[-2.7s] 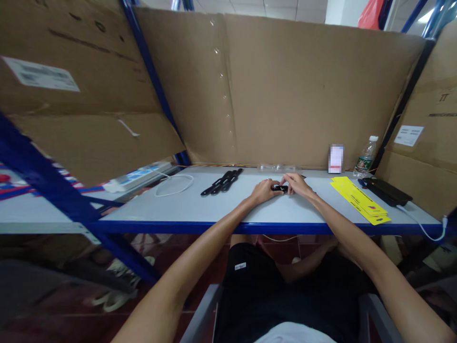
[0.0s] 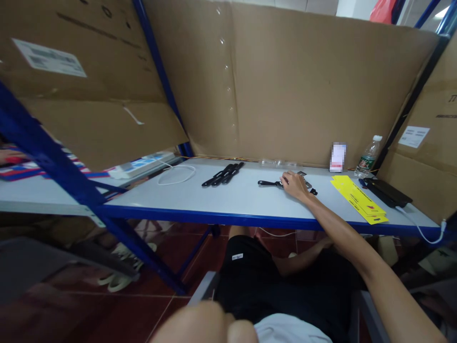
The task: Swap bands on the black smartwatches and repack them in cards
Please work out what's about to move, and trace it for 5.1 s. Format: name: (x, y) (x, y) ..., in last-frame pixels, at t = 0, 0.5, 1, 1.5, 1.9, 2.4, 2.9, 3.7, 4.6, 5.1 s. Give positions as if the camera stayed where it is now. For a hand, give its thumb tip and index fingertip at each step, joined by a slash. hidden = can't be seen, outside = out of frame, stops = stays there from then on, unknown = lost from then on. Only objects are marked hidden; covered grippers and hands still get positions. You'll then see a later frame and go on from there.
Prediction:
black watch band: (276, 184) (277, 184) (276, 184) (265, 191) (265, 192) (242, 185) (231, 177) stops
black watch band: hidden hidden hidden hidden hidden hidden hidden (216, 175) (216, 175) (205, 177)
right hand: (281, 178)/(282, 181) (282, 178)/(282, 181) (281, 182)/(282, 183) (273, 191)/(271, 192) (271, 190)/(271, 190) (274, 186)/(274, 186) (276, 184)/(276, 186) (277, 184)/(277, 186) (324, 178)/(323, 181) (323, 179)/(323, 182)

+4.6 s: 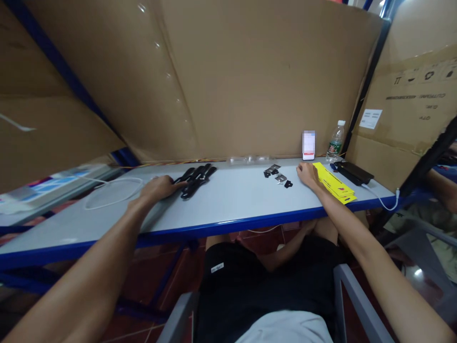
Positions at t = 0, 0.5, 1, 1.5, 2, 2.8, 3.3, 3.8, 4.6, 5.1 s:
black watch band: (175, 183) (159, 188) (157, 174) (239, 196) (246, 195) (252, 194) (252, 194) (253, 194) (259, 189) (259, 189)
square metallic watch body: (281, 178) (281, 178) (281, 178) (281, 178) (281, 178) (281, 178) (280, 177) (283, 177) (258, 182) (259, 183)
left hand: (190, 182)/(173, 188) (179, 184)/(163, 189) (168, 176)/(155, 180) (239, 198)/(233, 195) (243, 200)/(238, 195) (248, 199)/(249, 192) (249, 199)/(251, 192) (250, 199)/(249, 193) (255, 194)/(254, 187) (256, 194)/(254, 189)
right hand: (298, 168)/(298, 171) (298, 169)/(298, 171) (297, 169)/(297, 172) (286, 182)/(288, 179) (284, 186)/(288, 182) (293, 178)/(292, 176) (278, 180)/(282, 177) (283, 178)/(289, 175) (258, 177)/(256, 176) (258, 181)/(257, 179)

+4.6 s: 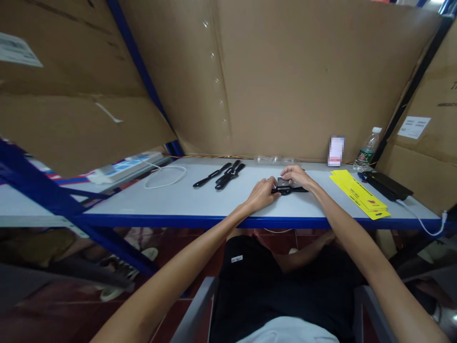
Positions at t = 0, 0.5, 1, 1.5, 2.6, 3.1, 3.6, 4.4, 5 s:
square metallic watch body: (283, 182) (283, 184) (285, 186) hidden (285, 193) stops
small black watch cover: (315, 187) (315, 187) (315, 187) (315, 187) (315, 187) (315, 187) (315, 187) (318, 188) (316, 178)

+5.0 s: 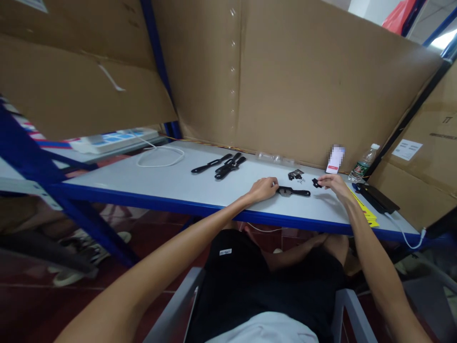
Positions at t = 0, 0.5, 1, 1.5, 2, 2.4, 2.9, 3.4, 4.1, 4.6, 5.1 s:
small black watch cover: (316, 182) (284, 189) (286, 190) (286, 191) (285, 190) stops
right hand: (315, 184)/(315, 182) (286, 187)/(285, 186) (304, 180)/(302, 178) (300, 181)/(299, 182) (287, 185)/(287, 186) (285, 188)/(285, 188) (284, 189)/(283, 189) stops

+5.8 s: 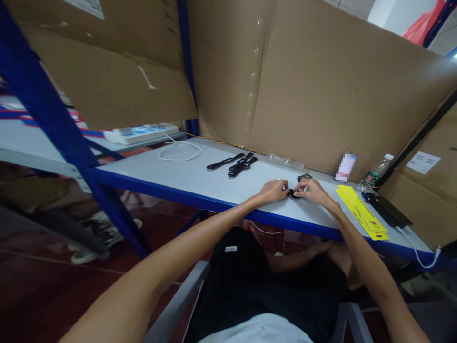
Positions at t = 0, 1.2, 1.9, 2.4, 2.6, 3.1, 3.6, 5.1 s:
right hand: (293, 194)/(293, 193) (297, 190)/(291, 190) (297, 187)/(294, 187) (297, 188)/(293, 188) (302, 198)/(301, 194) (300, 198)/(300, 197) stops

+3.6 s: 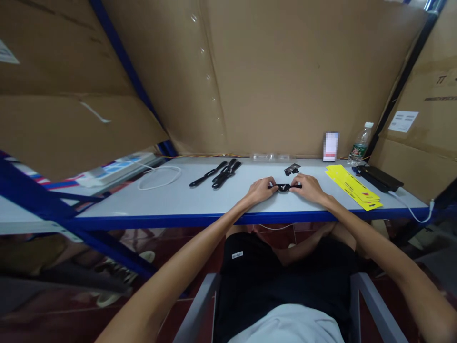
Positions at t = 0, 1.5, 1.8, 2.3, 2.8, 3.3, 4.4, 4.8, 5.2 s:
right hand: (291, 188)/(291, 187) (288, 190)/(289, 186) (288, 192)/(291, 187) (282, 183)/(284, 181) (282, 185)/(281, 183) (280, 188)/(279, 185) (280, 177)/(282, 177) stops

